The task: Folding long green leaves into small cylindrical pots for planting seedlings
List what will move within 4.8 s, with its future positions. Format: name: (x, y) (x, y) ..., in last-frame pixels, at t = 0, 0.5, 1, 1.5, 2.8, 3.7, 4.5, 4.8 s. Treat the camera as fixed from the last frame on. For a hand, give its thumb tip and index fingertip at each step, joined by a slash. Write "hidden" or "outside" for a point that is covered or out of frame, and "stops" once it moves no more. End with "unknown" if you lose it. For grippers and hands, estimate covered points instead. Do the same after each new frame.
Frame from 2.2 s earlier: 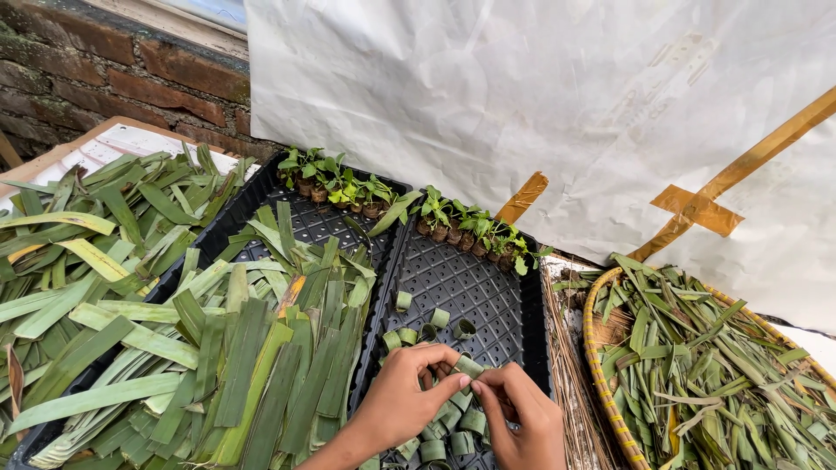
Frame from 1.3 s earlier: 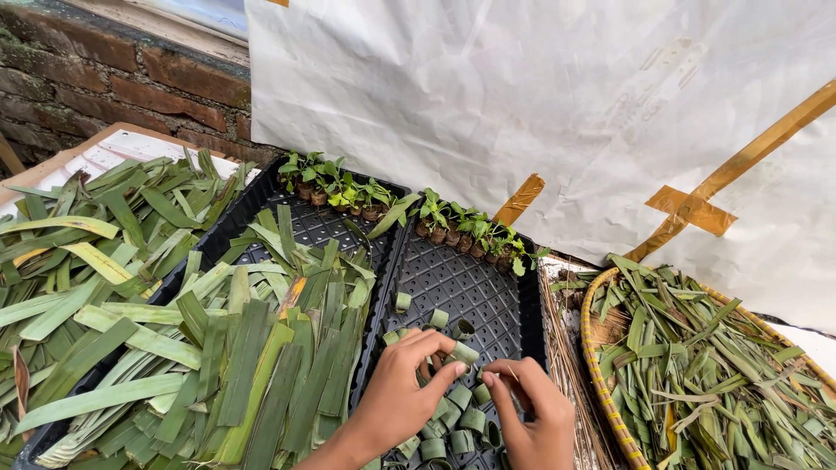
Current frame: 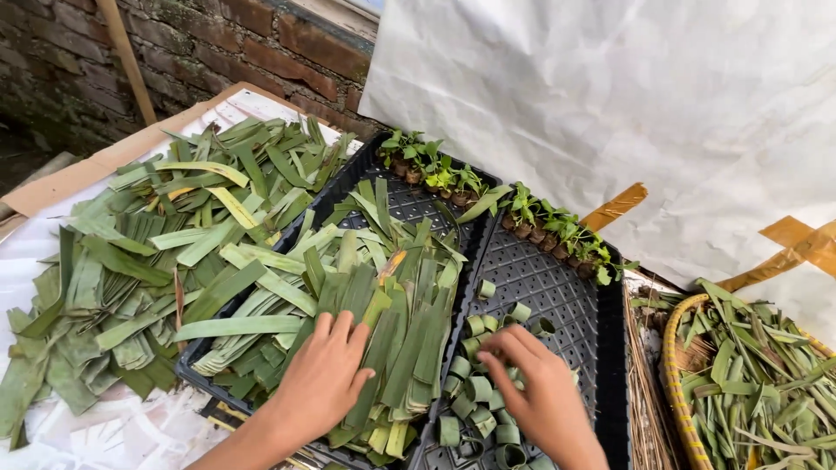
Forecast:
grey-green leaf strip: hidden hidden (408, 337) (455, 371) (517, 398) (541, 391) (604, 387) (590, 384)
left hand: (369, 372)/(364, 335) (371, 379)/(365, 347) (369, 374)/(364, 345) (443, 383)/(433, 389) (509, 381)/(532, 376) (524, 391)/(544, 362) (603, 404)/(598, 390) (584, 392)/(584, 389)
right hand: (480, 357)/(477, 357) (390, 324)/(400, 319) (392, 321)/(399, 321) (488, 334)/(486, 320) (535, 408)/(540, 385) (543, 404)/(549, 414) (602, 393)/(596, 405) (588, 388)/(588, 405)

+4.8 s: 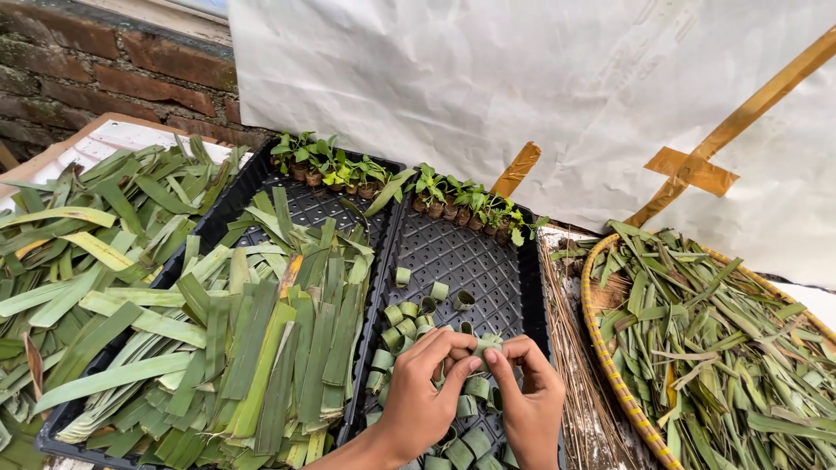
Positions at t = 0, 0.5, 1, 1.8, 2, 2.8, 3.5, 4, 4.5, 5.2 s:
grey-green leaf strip: (487, 347) (481, 343) (480, 342) (452, 327) (456, 329) (454, 328) (474, 341) (477, 344) (478, 345) (461, 325)
left hand: (477, 357)/(478, 354) (474, 353)/(473, 352) (479, 353)/(479, 357) (449, 332)/(451, 336) (455, 334)/(456, 336) (452, 332)/(455, 330) (470, 348)/(477, 340) (475, 355)/(481, 345) (473, 352)/(479, 344) (458, 335)/(463, 325)
right hand: (490, 352)/(493, 367) (482, 348)/(487, 362) (484, 347)/(483, 358) (467, 395)/(470, 372) (464, 392)/(471, 377) (479, 350)/(469, 354) (483, 353)/(468, 341) (485, 349)/(486, 367) (484, 349)/(480, 361) (474, 360)/(464, 346)

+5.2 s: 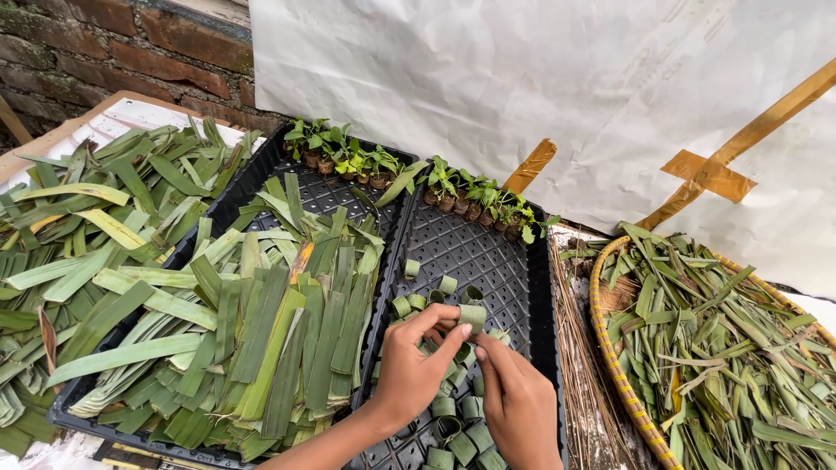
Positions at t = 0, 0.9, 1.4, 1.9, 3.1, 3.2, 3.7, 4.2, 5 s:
grey-green leaf strip: (472, 319) (479, 328) (478, 325) (479, 327) (484, 337) (483, 341) (477, 343) (477, 350) (483, 341)
left hand: (469, 329)/(474, 319) (474, 341)/(470, 338) (472, 340)/(470, 335) (473, 339)/(469, 338) (472, 333)/(482, 333) (474, 336)/(482, 341) (472, 334)/(475, 347) (473, 339)/(476, 353) (473, 343)/(481, 343)
right hand: (483, 354)/(472, 340) (484, 354)/(475, 370) (485, 353)/(476, 369) (486, 354)/(475, 365) (499, 355)/(491, 356) (498, 356)/(491, 360) (491, 360)/(487, 363) (493, 362)/(490, 371) (492, 356)/(491, 360)

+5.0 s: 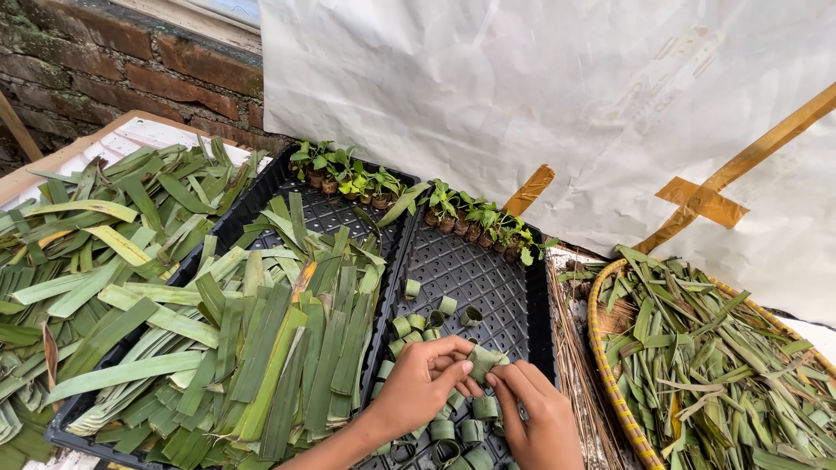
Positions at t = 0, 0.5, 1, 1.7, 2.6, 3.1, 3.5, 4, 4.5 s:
right hand: (493, 380)/(491, 383) (492, 380)/(491, 389) (495, 381)/(490, 388) (493, 379)/(488, 382) (487, 380)/(487, 394) (490, 381)/(495, 403) (496, 381)/(495, 388) (490, 372)/(487, 375) (499, 371)/(495, 376)

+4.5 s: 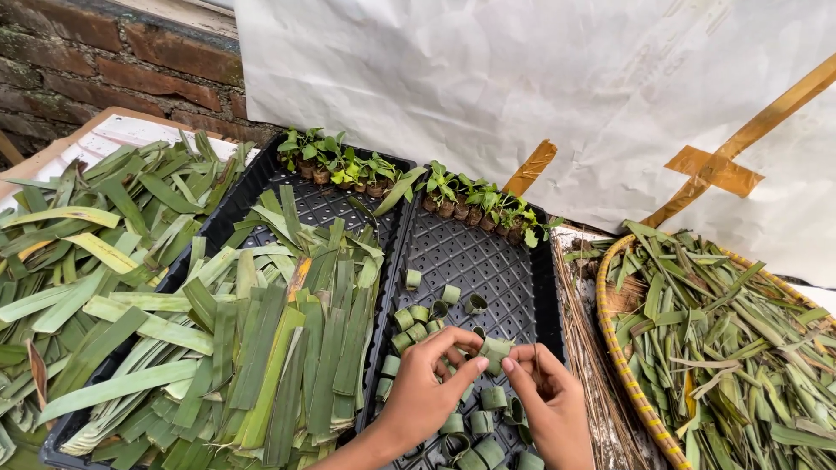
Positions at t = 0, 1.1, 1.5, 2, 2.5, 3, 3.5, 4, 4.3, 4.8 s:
grey-green leaf strip: (494, 354) (493, 350) (518, 384) hidden hidden hidden hidden hidden hidden hidden
left hand: (485, 360)/(487, 350) (460, 341)/(466, 334) (455, 350)/(472, 314) (466, 366)/(482, 357) (454, 372)/(467, 372) (332, 355)/(346, 345) (299, 366)/(309, 350) (278, 377)/(280, 359) (276, 382)/(282, 357) (279, 381)/(275, 337)
right hand: (506, 363)/(502, 367) (507, 355)/(503, 365) (529, 354)/(518, 360) (524, 401)/(513, 407) (516, 405)/(509, 401) (364, 370)/(367, 351) (330, 336)/(342, 303) (296, 346)/(306, 314) (294, 344)/(309, 317) (297, 328)/(316, 322)

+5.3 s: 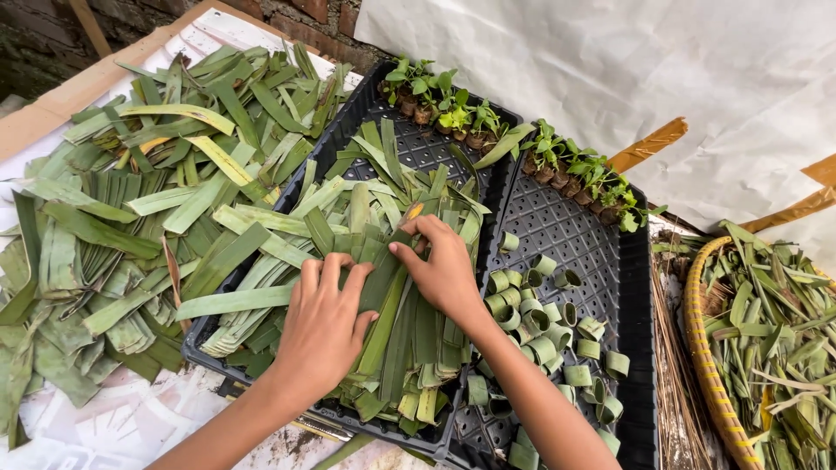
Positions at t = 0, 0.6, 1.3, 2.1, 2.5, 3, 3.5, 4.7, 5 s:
yellow-green leaf strip: (384, 274) (382, 274) (475, 300) (584, 373) (589, 385) (586, 374) (593, 362) stops
left hand: (370, 312)/(368, 270) (354, 289)/(347, 289) (431, 300)/(438, 280) (573, 388)/(564, 391) (570, 385)/(572, 406) (580, 366)/(583, 375) (582, 367)/(589, 368) (572, 356)/(586, 354) (580, 361)/(598, 356)
right hand: (394, 244)/(403, 241) (397, 283)/(414, 256) (523, 293)/(511, 284) (621, 356)/(628, 333) (636, 381)/(631, 361) (619, 376)/(629, 379) (609, 385)/(609, 366) (584, 399)/(604, 393) (589, 374)/(590, 387)

